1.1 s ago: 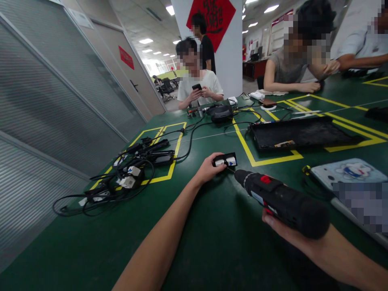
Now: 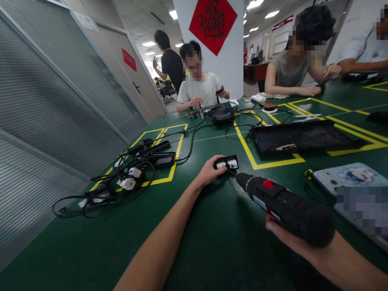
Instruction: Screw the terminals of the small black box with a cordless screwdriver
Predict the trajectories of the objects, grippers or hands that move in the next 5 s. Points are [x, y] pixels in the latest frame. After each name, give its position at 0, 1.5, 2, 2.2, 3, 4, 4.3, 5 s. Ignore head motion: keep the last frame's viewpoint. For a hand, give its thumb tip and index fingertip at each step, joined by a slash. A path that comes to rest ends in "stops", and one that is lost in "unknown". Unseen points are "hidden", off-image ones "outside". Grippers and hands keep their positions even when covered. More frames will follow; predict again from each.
black and red cordless screwdriver: [289, 212] [291, 218] [243, 235] [241, 228] stops
left hand: [226, 169]/[226, 157] [227, 170]/[226, 158] [229, 174]/[226, 158] [230, 176]/[229, 161] [230, 173]/[230, 162] [227, 172]/[229, 163] [227, 172]/[228, 162] [197, 178]/[199, 175]
right hand: [270, 219]/[269, 188] [278, 218]/[271, 183] [261, 259]/[243, 202] [249, 258]/[243, 199] unknown

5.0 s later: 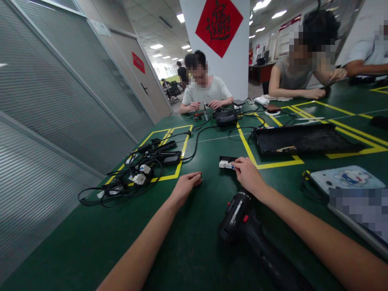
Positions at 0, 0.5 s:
left hand: [201, 175]/[203, 173] [141, 214]/[142, 213]

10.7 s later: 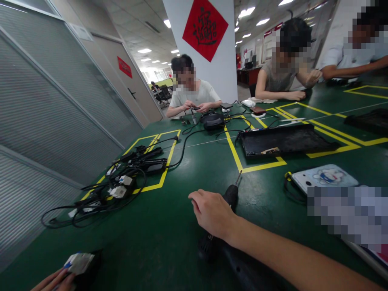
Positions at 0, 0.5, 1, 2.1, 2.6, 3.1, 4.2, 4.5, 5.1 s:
small black box with white terminals: hidden hidden [133, 228] [214, 179] stops
right hand: [194, 203]/[190, 200] [194, 203]/[189, 200] [194, 203]/[190, 199] [215, 181]/[214, 176] [215, 180]/[216, 177] [216, 180]/[217, 178] [211, 180]/[218, 179] [213, 177]/[219, 178] [220, 187]/[223, 179]

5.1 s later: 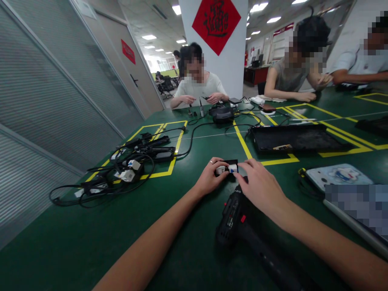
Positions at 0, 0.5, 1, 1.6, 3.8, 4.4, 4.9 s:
black and red cordless screwdriver: [240, 224] [240, 219] [298, 189] [303, 202] [296, 219] [291, 225] [291, 210]
left hand: [228, 173]/[230, 166] [227, 172]/[228, 164] [228, 172]/[228, 165] [227, 171]/[230, 166] [226, 173]/[228, 159] stops
right hand: [238, 176]/[239, 169] [250, 243]/[243, 196] [280, 198]/[275, 181] [285, 212]/[275, 203] [272, 219]/[268, 226] [266, 236]/[264, 238] [267, 223]/[267, 225]

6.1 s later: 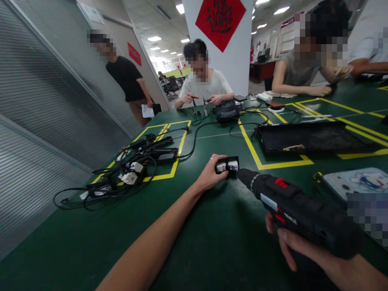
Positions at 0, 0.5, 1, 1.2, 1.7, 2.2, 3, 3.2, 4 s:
black and red cordless screwdriver: [301, 215] [302, 221] [308, 221] stops
left hand: [227, 173]/[229, 158] [228, 172]/[230, 159] [229, 172]/[231, 166] [228, 172]/[230, 162] [229, 172]/[228, 158] [229, 172]/[231, 164] stops
right hand: [275, 225]/[273, 225] [274, 238]/[273, 237] [279, 232]/[273, 240] [280, 228]/[277, 244] [279, 236]/[276, 243] [275, 238]/[274, 242] [275, 240]/[274, 243] [278, 232]/[276, 242] [278, 230]/[277, 233]

